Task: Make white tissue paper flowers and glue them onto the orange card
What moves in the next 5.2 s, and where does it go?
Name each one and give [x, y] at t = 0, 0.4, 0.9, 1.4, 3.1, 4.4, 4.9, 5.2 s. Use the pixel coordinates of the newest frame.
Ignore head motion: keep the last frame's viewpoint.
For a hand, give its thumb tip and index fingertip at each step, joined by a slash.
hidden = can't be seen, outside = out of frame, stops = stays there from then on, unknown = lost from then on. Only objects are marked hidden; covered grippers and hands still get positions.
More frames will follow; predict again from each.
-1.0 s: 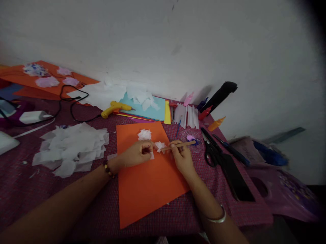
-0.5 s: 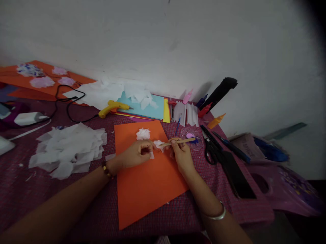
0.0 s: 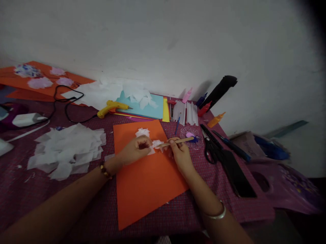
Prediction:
wooden craft stick: [176, 142] [179, 141] [185, 142] [177, 145] [181, 142] [178, 145] stops
white tissue paper square: [151, 150] [157, 148] [159, 148] [158, 147] hidden hidden hidden hidden
left hand: [150, 149]/[150, 149] [158, 146]/[154, 146] [157, 146]/[156, 148] [160, 139]/[156, 145] [78, 120]/[74, 124] [151, 156]/[150, 155] stops
right hand: [170, 140]/[169, 143] [173, 138]/[170, 141] [178, 140]/[174, 143] [169, 145]/[165, 150] [177, 139]/[175, 142] [180, 140]/[175, 144] stops

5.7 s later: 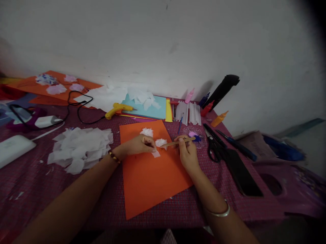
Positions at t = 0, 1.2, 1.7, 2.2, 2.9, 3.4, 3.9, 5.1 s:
wooden craft stick: [178, 142] [171, 148] [184, 140] [178, 143] [182, 143] [181, 142] [180, 142] [184, 143]
white tissue paper square: [156, 153] [160, 143] hidden hidden hidden hidden hidden hidden
white tissue paper square: hidden hidden hidden hidden [143, 153] [158, 141] [156, 144] [162, 148]
left hand: [155, 151]/[154, 152] [158, 142]/[157, 142] [90, 109]/[87, 113] [78, 134]/[69, 131] [147, 152]/[142, 155] [158, 139]/[152, 138] [156, 144]/[154, 143] [162, 147]/[159, 149]
right hand: [180, 138]/[175, 142] [168, 150]/[163, 150] [182, 137]/[181, 140] [177, 138]/[174, 142] [181, 138]/[177, 142] [180, 139]/[176, 142] [178, 141]/[175, 143] [183, 140]/[179, 143]

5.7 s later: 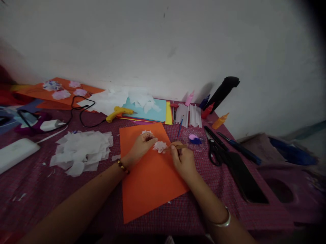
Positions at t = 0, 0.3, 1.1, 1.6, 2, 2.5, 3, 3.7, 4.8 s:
wooden craft stick: [176, 146] [170, 150] [184, 147] [176, 147] [174, 146] [184, 143] [186, 142] [185, 144] [174, 149]
white tissue paper square: [160, 147] [160, 147] [166, 159] hidden hidden hidden hidden hidden hidden
white tissue paper square: hidden hidden hidden hidden hidden hidden hidden [70, 143] [161, 149]
left hand: [157, 139]/[154, 141] [157, 140]/[153, 142] [142, 160]/[141, 163] [142, 157]/[141, 159] [157, 153]/[163, 154] [162, 150]/[164, 153] [113, 160]/[107, 166] [78, 135]/[78, 138] [161, 148]/[156, 148]
right hand: [172, 147]/[168, 151] [167, 152]/[163, 152] [181, 143]/[179, 148] [174, 145]/[171, 148] [173, 145]/[170, 150] [183, 141]/[179, 144] [183, 140]/[182, 142] [182, 140]/[181, 142] [168, 150]/[169, 151]

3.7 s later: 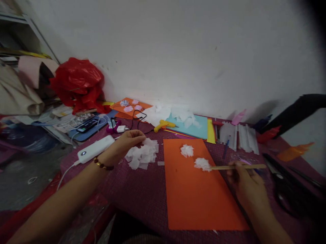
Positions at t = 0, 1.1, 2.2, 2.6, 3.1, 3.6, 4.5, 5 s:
wooden craft stick: [238, 167] [225, 169] [229, 170] [233, 171] [225, 172] [223, 175] hidden hidden
white tissue paper square: [146, 142] [212, 166] [202, 167] [205, 167] [206, 165] [204, 164] hidden hidden
left hand: [147, 138]/[145, 140] [210, 165]/[204, 163] [198, 165]/[197, 168] [199, 166]/[200, 167] [201, 164]/[200, 164] [194, 156]/[194, 158] [180, 182]/[173, 180] [135, 140]/[133, 141]
right hand: [234, 162]/[231, 165] [218, 169]/[219, 170] [223, 166]/[215, 169] [230, 166]/[221, 170] [216, 170]/[209, 170] [215, 172]/[207, 170] unknown

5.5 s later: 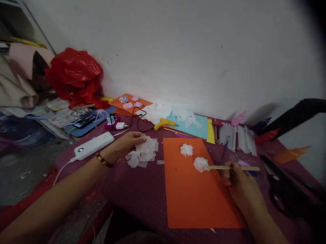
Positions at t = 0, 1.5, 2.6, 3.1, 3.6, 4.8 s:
wooden craft stick: [234, 168] [220, 170] [226, 166] [226, 167] [224, 164] [225, 168]
white tissue paper square: [145, 144] [205, 174] [200, 156] [198, 162] [198, 168] [207, 168]
left hand: [148, 140]/[142, 144] [196, 176]/[196, 169] [197, 157]/[194, 157] [196, 162]/[195, 163] [193, 165]/[193, 165] [194, 163]/[196, 165]
right hand: [233, 163]/[225, 165] [214, 176]/[216, 175] [224, 163]/[215, 166] [224, 163]/[218, 168] [221, 161]/[213, 163] [221, 167]/[217, 175]

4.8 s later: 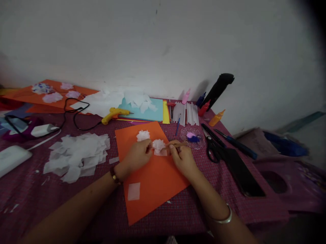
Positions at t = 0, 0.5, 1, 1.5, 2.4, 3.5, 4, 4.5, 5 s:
wooden craft stick: [174, 146] [173, 145] [181, 141] [182, 141] [180, 143] [180, 143] [185, 142] [178, 145] [179, 145]
left hand: [150, 150]/[151, 151] [149, 152]/[150, 155] [148, 151]/[148, 154] [148, 151]/[149, 153] [161, 156]/[160, 151] [157, 146]/[154, 150] [142, 156]/[143, 158] [132, 184]/[137, 189] [133, 188]/[136, 191]
right hand: [171, 146]/[168, 154] [170, 145]/[166, 152] [177, 138]/[175, 142] [180, 138]/[176, 142] [176, 141]/[173, 145] [174, 141]/[171, 144] [180, 140]/[178, 144] [172, 145]/[170, 149] [173, 144]/[171, 147]

